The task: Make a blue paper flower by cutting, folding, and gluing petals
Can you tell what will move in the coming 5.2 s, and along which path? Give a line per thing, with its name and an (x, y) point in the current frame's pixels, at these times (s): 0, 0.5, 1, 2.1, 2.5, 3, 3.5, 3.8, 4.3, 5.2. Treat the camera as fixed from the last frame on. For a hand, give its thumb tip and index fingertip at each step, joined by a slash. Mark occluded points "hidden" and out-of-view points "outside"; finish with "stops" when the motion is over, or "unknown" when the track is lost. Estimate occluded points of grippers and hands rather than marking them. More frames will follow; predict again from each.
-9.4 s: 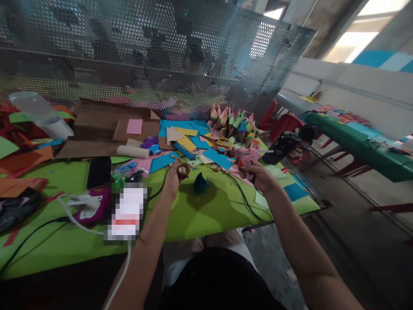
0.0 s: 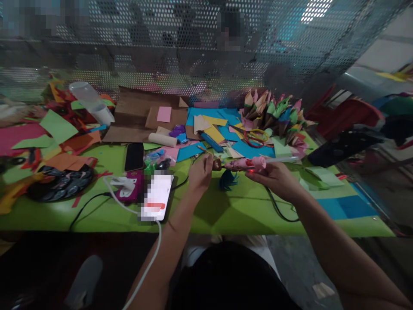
brown paper cone: (216, 164) (212, 162) hidden (205, 159) (209, 159) (207, 162) (204, 160) (217, 167) (205, 162) (209, 164)
folded blue paper flower: (227, 180) (227, 180) (227, 180) (225, 179) (230, 174) (224, 170) (233, 158) (230, 159) (221, 154) (227, 160)
pink hot glue gun: hidden (274, 153) (302, 160) (285, 168) stops

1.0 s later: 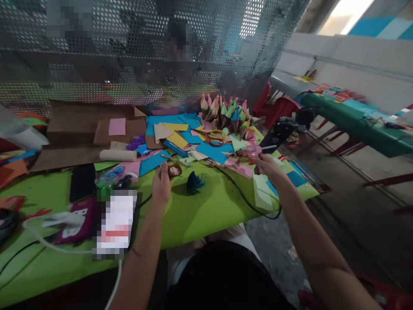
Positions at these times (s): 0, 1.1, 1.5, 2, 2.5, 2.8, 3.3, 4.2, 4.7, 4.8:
brown paper cone: hidden (168, 170) (172, 169) (171, 173) (168, 171) (181, 176) (169, 173) (174, 174) (180, 175) (180, 176)
folded blue paper flower: (194, 183) (194, 185) (193, 180) (188, 177) (195, 163) (193, 165) (184, 162) (190, 167) (193, 168) (193, 169)
pink hot glue gun: (252, 153) (243, 162) stops
right hand: (247, 156)/(254, 161) (198, 192)/(194, 183) (197, 179)/(192, 179) (192, 177)/(185, 175) (193, 168)/(196, 172) (191, 170)/(196, 176) (191, 171)/(193, 169) (188, 173)/(187, 171) stops

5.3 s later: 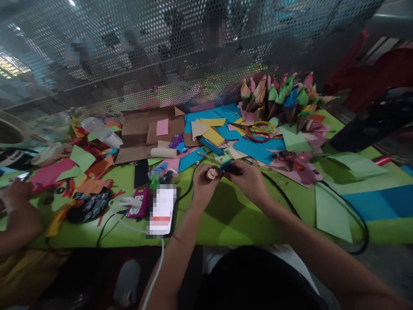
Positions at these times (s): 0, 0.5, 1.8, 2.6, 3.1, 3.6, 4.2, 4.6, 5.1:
folded blue paper flower: (226, 166) (232, 166) (230, 171) (223, 171) (220, 168) (221, 169) (225, 179) stops
left hand: (219, 174)/(216, 176) (223, 174)/(216, 172) (224, 175)/(224, 168) (219, 171)/(223, 172) unknown
right hand: (223, 173)/(223, 170) (228, 169)/(227, 169) (228, 172)/(229, 175) (224, 174)/(221, 171) (228, 173)/(224, 171) (226, 177)/(221, 177) (232, 179)/(225, 180) (232, 179)/(227, 181) (234, 176)/(228, 179)

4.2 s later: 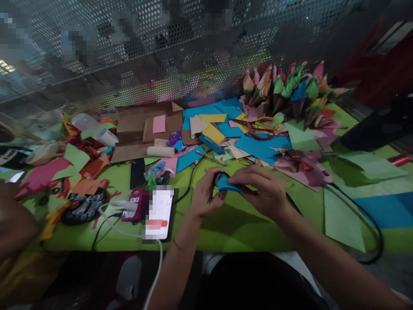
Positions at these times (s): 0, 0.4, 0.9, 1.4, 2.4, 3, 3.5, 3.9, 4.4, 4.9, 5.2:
folded blue paper flower: (226, 183) (227, 184) (228, 184) (228, 185) (222, 176) (221, 174) (222, 174) (222, 174) (224, 176) (227, 180) (228, 183)
left hand: (228, 189)/(225, 176) (227, 190)/(226, 176) (229, 192)/(227, 177) (230, 192)/(227, 180) (223, 182)/(222, 178) (221, 180)/(223, 177) (222, 180)/(223, 177) (224, 180)/(224, 176) (227, 182)/(225, 177) (229, 188)/(224, 176) (230, 190)/(224, 175)

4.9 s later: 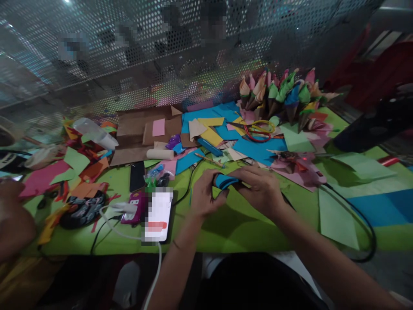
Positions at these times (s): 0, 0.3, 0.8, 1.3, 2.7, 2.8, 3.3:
left hand: (227, 189)/(222, 177) (227, 191)/(222, 177) (225, 191)/(219, 175) (224, 191)/(218, 174) (225, 191)/(216, 172) (226, 191)/(216, 173) (227, 191)/(226, 179)
right hand: (235, 179)/(226, 181) (235, 185)/(227, 183) (229, 182)/(239, 178) (226, 182)/(233, 188) (231, 181)/(228, 183) stops

